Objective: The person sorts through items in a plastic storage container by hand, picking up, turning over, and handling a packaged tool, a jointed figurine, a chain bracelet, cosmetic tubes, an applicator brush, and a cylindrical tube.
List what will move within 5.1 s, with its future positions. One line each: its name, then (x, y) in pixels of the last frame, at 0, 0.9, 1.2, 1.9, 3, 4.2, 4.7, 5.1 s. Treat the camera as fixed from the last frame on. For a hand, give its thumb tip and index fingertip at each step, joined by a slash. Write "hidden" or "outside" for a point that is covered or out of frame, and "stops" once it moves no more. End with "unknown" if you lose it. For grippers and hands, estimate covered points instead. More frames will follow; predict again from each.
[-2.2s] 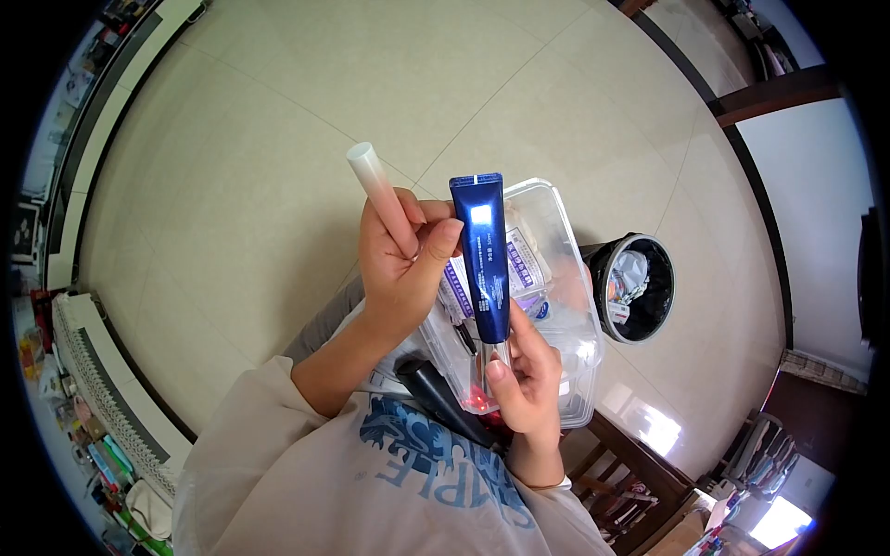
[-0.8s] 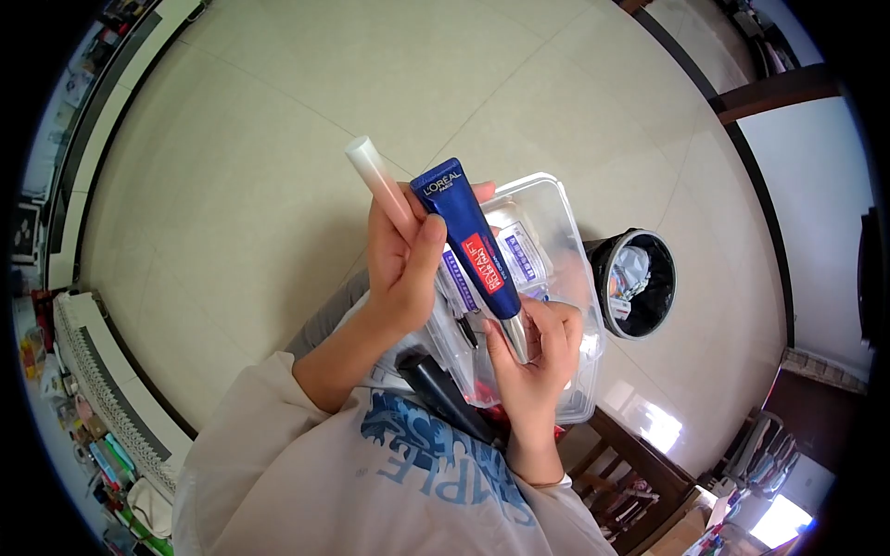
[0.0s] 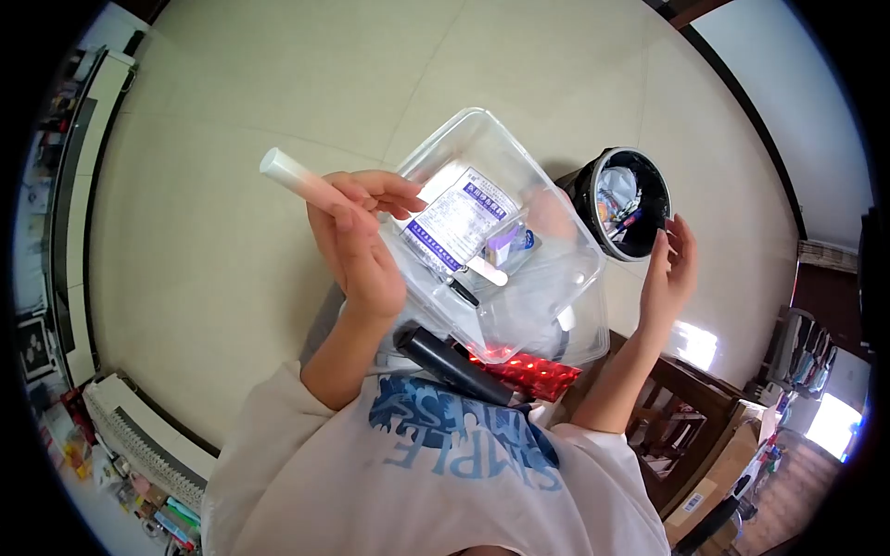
pink and white cylindrical cosmetic tube: (317, 190) (303, 209) (311, 212) (323, 221) (322, 213) (332, 207) (344, 209) (340, 207)
white packet with purple print: (458, 217) (546, 239) (534, 221) (475, 206) (480, 243) (497, 187) (493, 214) (493, 214)
pale pink nail file: (481, 267) (481, 267) (481, 267) (444, 237) (635, 219) hidden hidden hidden
thin white coiled cord: hidden (454, 264) (454, 264) (454, 264) (454, 264) (454, 264) (457, 252) (583, 250)
left hand: (338, 212)/(367, 185) (321, 225)/(348, 198) (325, 227)/(356, 200) (344, 237)/(372, 206) (348, 230)/(368, 207) (356, 225)/(378, 197) (375, 233)/(390, 202) (373, 231)/(392, 230)
right hand: (661, 233)/(676, 219) (569, 289)/(556, 243) (568, 245)/(562, 205) (479, 260)/(478, 254) (694, 229)/(703, 222) (518, 233)/(516, 205) (480, 253)/(464, 239) (466, 245)/(465, 238)

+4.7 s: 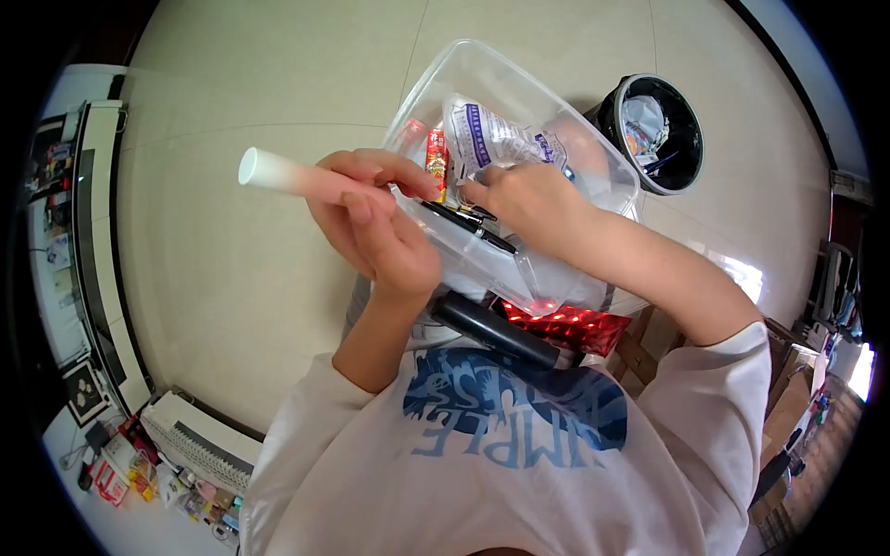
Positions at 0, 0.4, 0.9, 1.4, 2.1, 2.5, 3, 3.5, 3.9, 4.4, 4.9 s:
pink and white cylindrical cosmetic tube: (314, 182) (310, 181) (317, 172) (322, 162) (324, 159) (325, 167) (330, 163) (320, 174) (327, 180) (321, 179) (316, 180)
clear plastic storage container: (503, 178) (504, 181) (505, 180) (508, 194) (504, 179) (499, 181) (495, 167) (533, 171) (546, 184) (532, 189) (529, 186)
thin white coiled cord: (469, 204) (610, 182) (824, 179) (704, 133) hidden hidden hidden hidden hidden hidden hidden
silicone applicator brush with gold and black handle: (503, 206) (503, 206) (503, 206) (503, 206) (503, 206) (518, 194) (550, 170) (687, 122) (781, 189) (771, 198) (760, 143)
left hand: (351, 200)/(367, 163) (349, 198)/(378, 193) (352, 187)/(368, 175) (354, 188)/(376, 153) (362, 179)/(377, 157) (364, 189)/(381, 180) (365, 181)/(377, 159) (363, 188)/(383, 187) (358, 191)/(371, 159) (353, 188)/(364, 158) (342, 188)/(363, 179)
right hand: (501, 203)/(481, 190) (485, 196)/(483, 188) (834, 199)/(824, 187) (733, 124)/(732, 126) (569, 239)/(542, 223) (524, 211)/(533, 218) (581, 121)/(579, 125) (678, 69)/(651, 77) (774, 105)/(780, 149) (775, 120)/(772, 177) (763, 131)/(733, 51)

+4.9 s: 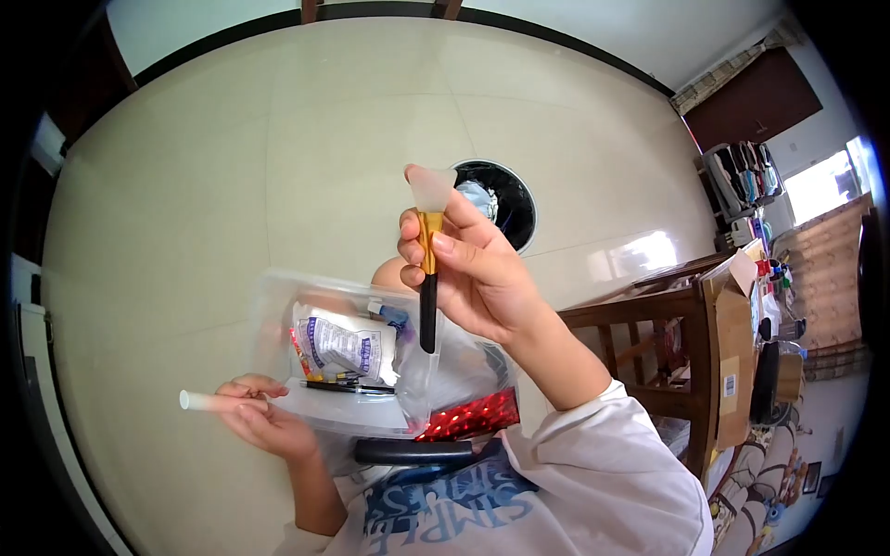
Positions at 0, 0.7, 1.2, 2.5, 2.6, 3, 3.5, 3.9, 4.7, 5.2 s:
clear plastic storage container: (348, 353) (347, 350) (348, 350) (332, 355) (332, 354) (328, 358) (330, 357) (330, 356) (348, 361) (344, 355)
silicone applicator brush with gold and black handle: (430, 257) (438, 263) (455, 257) (422, 287) (420, 289) (417, 297) (424, 289) (433, 285) (687, 277) (760, 305)
left hand: (237, 404)/(248, 393) (239, 403)/(248, 391) (239, 403)/(245, 388) (240, 404)/(248, 390) (239, 405)/(248, 390) (238, 405)/(246, 390) (235, 405)/(245, 388) (239, 404)/(243, 390) (206, 402)/(229, 397) (224, 392)/(233, 380)
right hand: (442, 235)/(411, 177) (447, 262)/(447, 222) (479, 233)/(432, 227) (443, 273)/(427, 237) (443, 276)/(428, 239) (443, 270)/(425, 246) (448, 253)/(421, 245) (455, 250)/(426, 241) (691, 259)/(672, 259) (757, 312)/(760, 306)

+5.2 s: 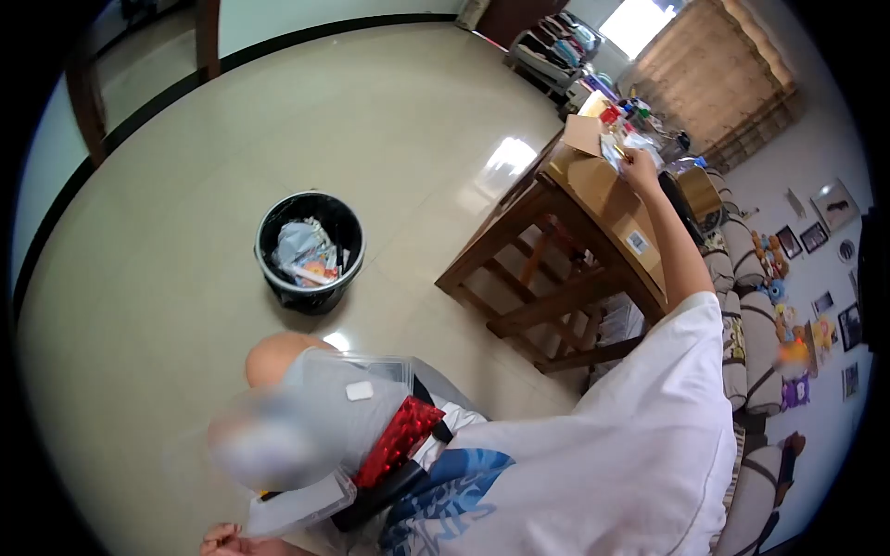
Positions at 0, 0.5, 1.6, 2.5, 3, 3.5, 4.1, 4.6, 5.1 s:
pink and white cylindrical cosmetic tube: hidden (199, 501) (235, 497) (245, 491) (254, 490) (245, 493) (254, 478) stops
left hand: (213, 547)/(213, 534) (211, 513)/(215, 510) (253, 509)/(248, 513) (250, 490)/(225, 487) (257, 492)/(236, 489) (267, 493)/(243, 495) (284, 488)/(261, 491) (274, 479)/(257, 481) (268, 484)/(248, 477)
right hand: (623, 161)/(623, 153) (458, 171)/(434, 158) (297, 293)/(290, 300) (244, 503)/(235, 497) (249, 499)/(247, 497) (247, 491)/(241, 491) (245, 473)/(237, 476) (246, 479)/(238, 478) (246, 481)/(238, 477)

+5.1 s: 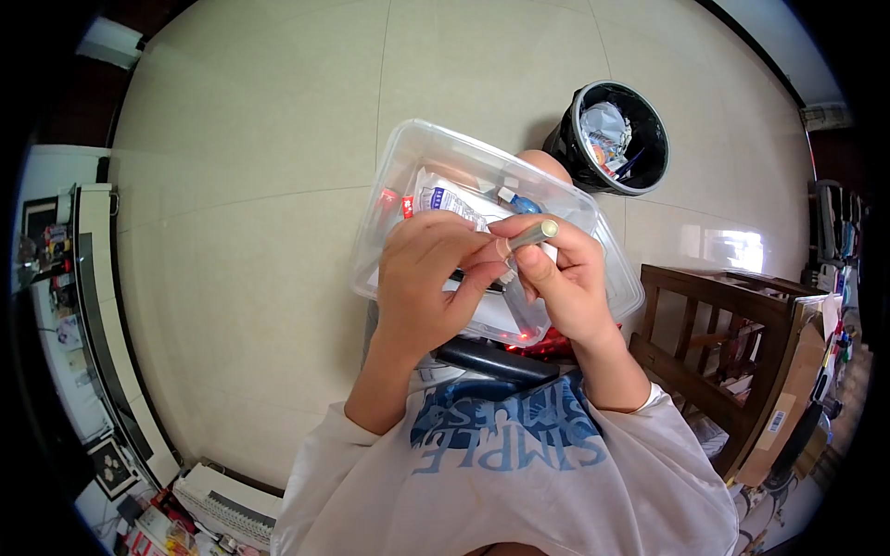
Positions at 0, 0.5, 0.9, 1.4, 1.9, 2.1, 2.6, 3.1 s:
pink and white cylindrical cosmetic tube: (508, 246) (506, 231) stops
left hand: (498, 268)/(494, 243) (494, 256)/(485, 242) (506, 261)/(492, 248) (501, 258)/(493, 246) (503, 265)/(485, 251) (509, 245)/(491, 233) (501, 250)/(479, 234) (505, 242)/(483, 226)
right hand: (524, 250)/(495, 232) (518, 225)/(498, 223) (520, 205)/(511, 216) (522, 207)/(498, 216) (527, 208)/(498, 216) (530, 207)/(499, 212) (535, 209)/(504, 213) (536, 205)/(510, 214)

